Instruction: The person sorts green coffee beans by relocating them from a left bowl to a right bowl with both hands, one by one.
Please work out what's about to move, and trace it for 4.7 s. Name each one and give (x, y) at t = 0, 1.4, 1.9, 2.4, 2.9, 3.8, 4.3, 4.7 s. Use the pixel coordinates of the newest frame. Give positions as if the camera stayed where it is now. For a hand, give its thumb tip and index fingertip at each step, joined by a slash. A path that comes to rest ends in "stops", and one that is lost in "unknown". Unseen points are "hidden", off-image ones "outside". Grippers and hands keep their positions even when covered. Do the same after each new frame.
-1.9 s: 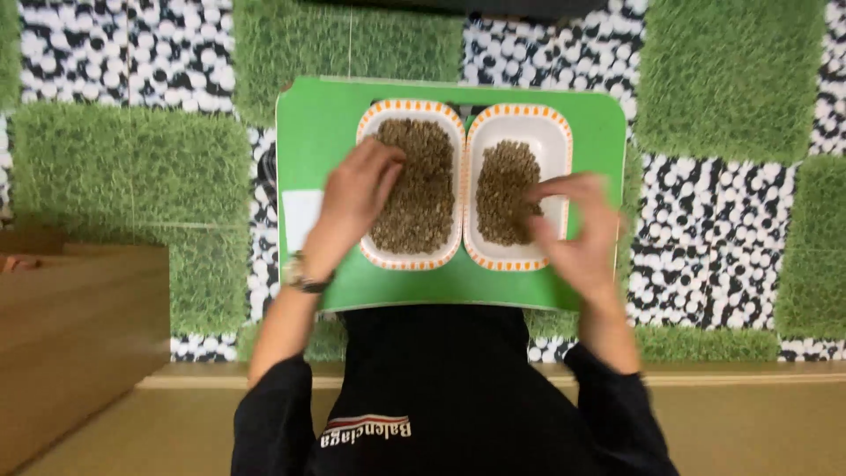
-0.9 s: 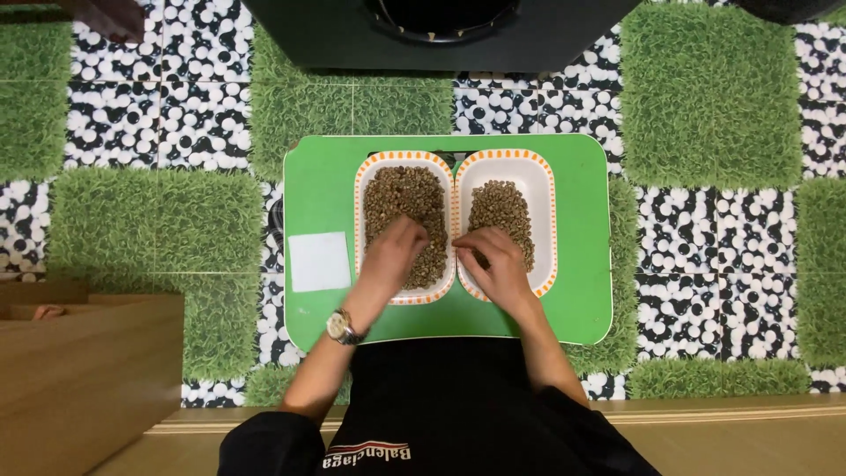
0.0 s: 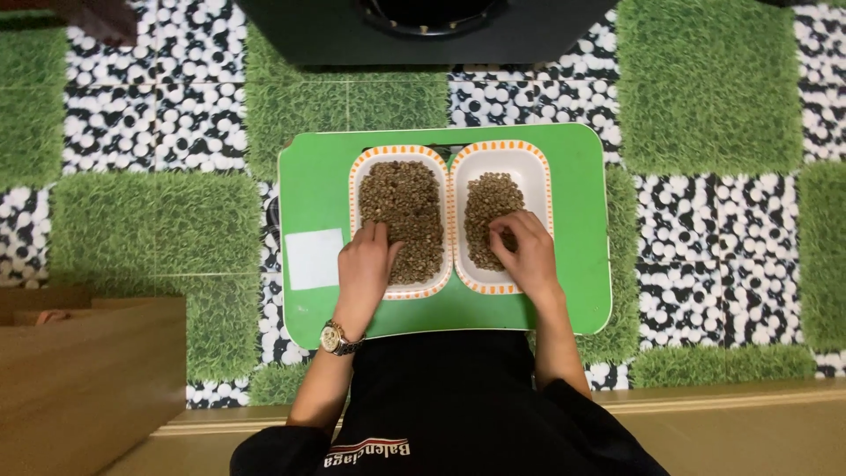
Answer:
left hand: (404, 243)/(385, 238) (419, 250)/(421, 247) (442, 256)/(432, 254) (487, 249)/(481, 240) (418, 259)/(399, 248) (393, 251)/(395, 245) (397, 250)/(399, 246) (409, 254)/(411, 248)
right hand: (490, 233)/(491, 229) (429, 249)/(421, 245) (441, 254)/(442, 253) (502, 238)/(505, 237) (493, 237)/(496, 235) (440, 247)/(442, 245) (406, 248)/(406, 240) (409, 252)/(412, 248)

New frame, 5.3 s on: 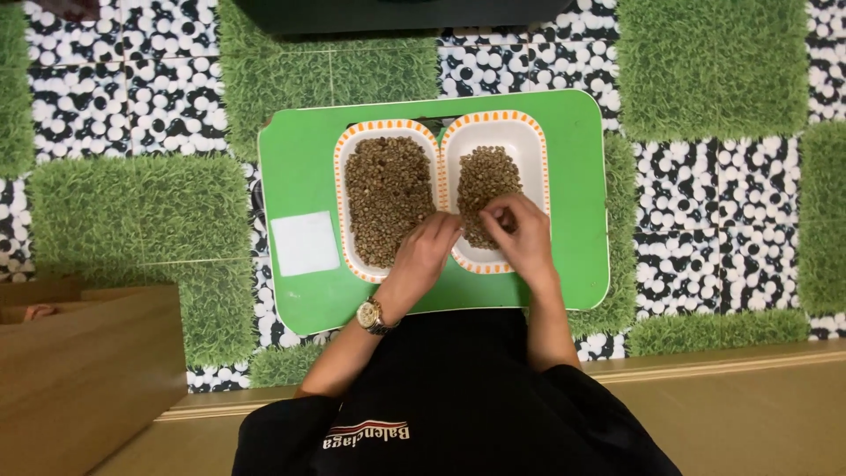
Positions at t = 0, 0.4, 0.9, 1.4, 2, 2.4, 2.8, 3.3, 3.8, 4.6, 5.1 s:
left hand: (462, 230)/(461, 219) (474, 230)/(469, 217) (356, 219)/(352, 216) (371, 212)/(369, 205) (371, 209)/(378, 203) (409, 220)/(412, 217) (464, 230)/(468, 224) (475, 222)/(486, 212) (391, 222)/(375, 212) (382, 210)/(387, 209) (412, 210)/(416, 203)
right hand: (480, 216)/(487, 213) (493, 211)/(495, 207) (481, 210)/(484, 207) (477, 212)/(480, 209) (484, 213)/(486, 207) (466, 220)/(464, 216) (468, 228)/(464, 226) (492, 222)/(495, 217) (490, 216)/(495, 211) (471, 216)/(475, 213) (438, 223)/(449, 208)

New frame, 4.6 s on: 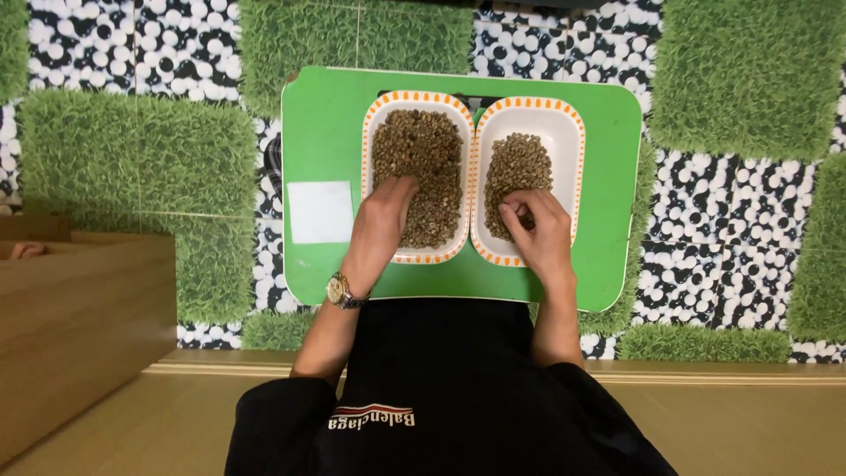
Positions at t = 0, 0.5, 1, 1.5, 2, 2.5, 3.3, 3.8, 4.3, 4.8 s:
left hand: (415, 186)/(420, 185) (448, 190)/(454, 183) (487, 202)/(498, 198) (504, 218)/(510, 209) (300, 168)/(280, 141) (299, 163)/(276, 136) (303, 163)/(278, 135) (298, 161)/(279, 134) (367, 173)/(361, 160) (388, 151)/(395, 141)
right hand: (503, 205)/(508, 202) (472, 207)/(486, 193) (497, 204)/(501, 202) (566, 206)/(573, 204) (589, 182)/(620, 154) (586, 179)/(616, 153) (587, 177)/(617, 151) (589, 178)/(619, 151) (590, 179)/(618, 150) (583, 186)/(619, 159)

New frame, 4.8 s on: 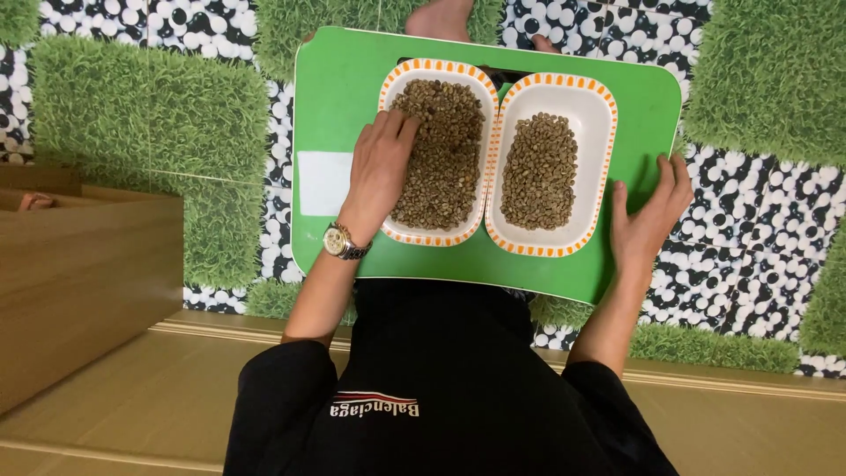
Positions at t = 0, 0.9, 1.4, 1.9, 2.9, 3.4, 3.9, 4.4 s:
left hand: (411, 132)/(419, 122) (410, 140)/(425, 126) (482, 210)/(489, 201) (526, 214)/(544, 205) (469, 134)/(468, 138) (541, 182)/(531, 180) (459, 192)/(433, 180) (426, 195)/(419, 187)
right hand: (613, 181)/(656, 156) (521, 190)/(526, 168) (479, 207)/(483, 206) (552, 200)/(554, 196) (541, 194)/(542, 190) (543, 186)/(537, 183) (536, 195)/(537, 194) (538, 194)/(538, 194)

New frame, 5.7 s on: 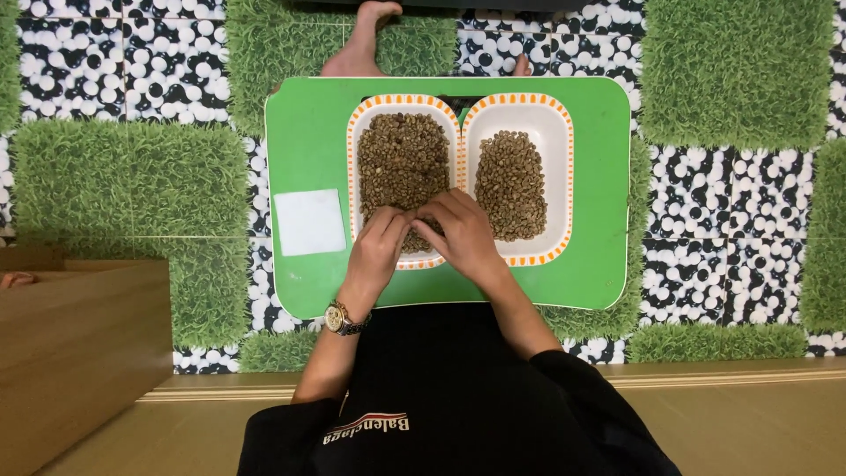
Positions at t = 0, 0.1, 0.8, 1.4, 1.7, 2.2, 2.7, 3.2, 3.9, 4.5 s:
left hand: (411, 219)/(415, 215) (412, 221)/(417, 217) (417, 224)/(421, 223) (441, 233)/(440, 229) (449, 230)/(453, 227) (503, 225)/(527, 216) (464, 219)/(473, 211) (400, 207)/(400, 192) (407, 197)/(405, 194) (415, 196)/(413, 198)
right hand: (414, 219)/(420, 214) (417, 219)/(420, 215) (500, 218)/(508, 211) (447, 234)/(449, 230) (480, 223)/(483, 222) (525, 220)/(532, 222) (521, 217)/(528, 220) (517, 216)/(519, 213) (511, 219)/(512, 215) (489, 225)/(490, 221)

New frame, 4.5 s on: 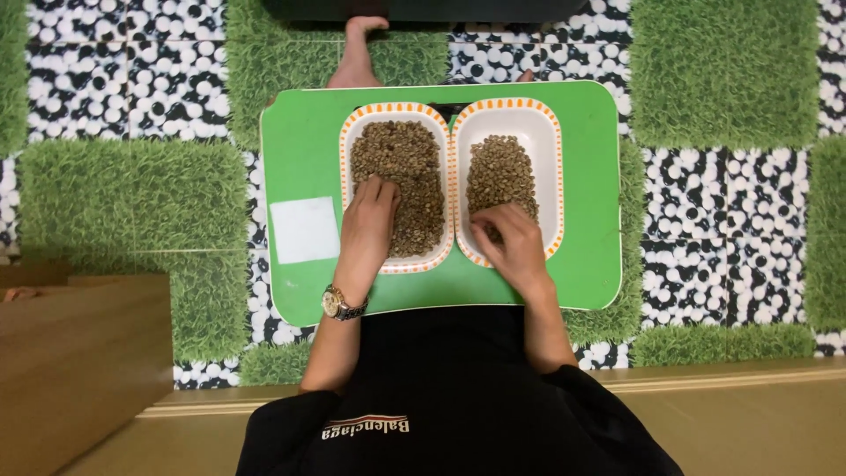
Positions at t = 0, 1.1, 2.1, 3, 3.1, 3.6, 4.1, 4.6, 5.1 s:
left hand: (398, 196)/(396, 198) (470, 224)/(482, 224) (463, 221)/(455, 207) (403, 226)/(396, 219) (403, 225)/(395, 219) (411, 223)/(405, 222) (460, 224)/(457, 222) (489, 222)/(479, 222) (493, 216)/(484, 211)
right hand: (473, 223)/(474, 219) (479, 226)/(478, 222) (502, 216)/(504, 208) (478, 222)/(480, 213) (477, 222)/(479, 213) (453, 230)/(455, 221) (465, 224)/(466, 218) (491, 223)/(498, 220) (493, 218)/(503, 217)

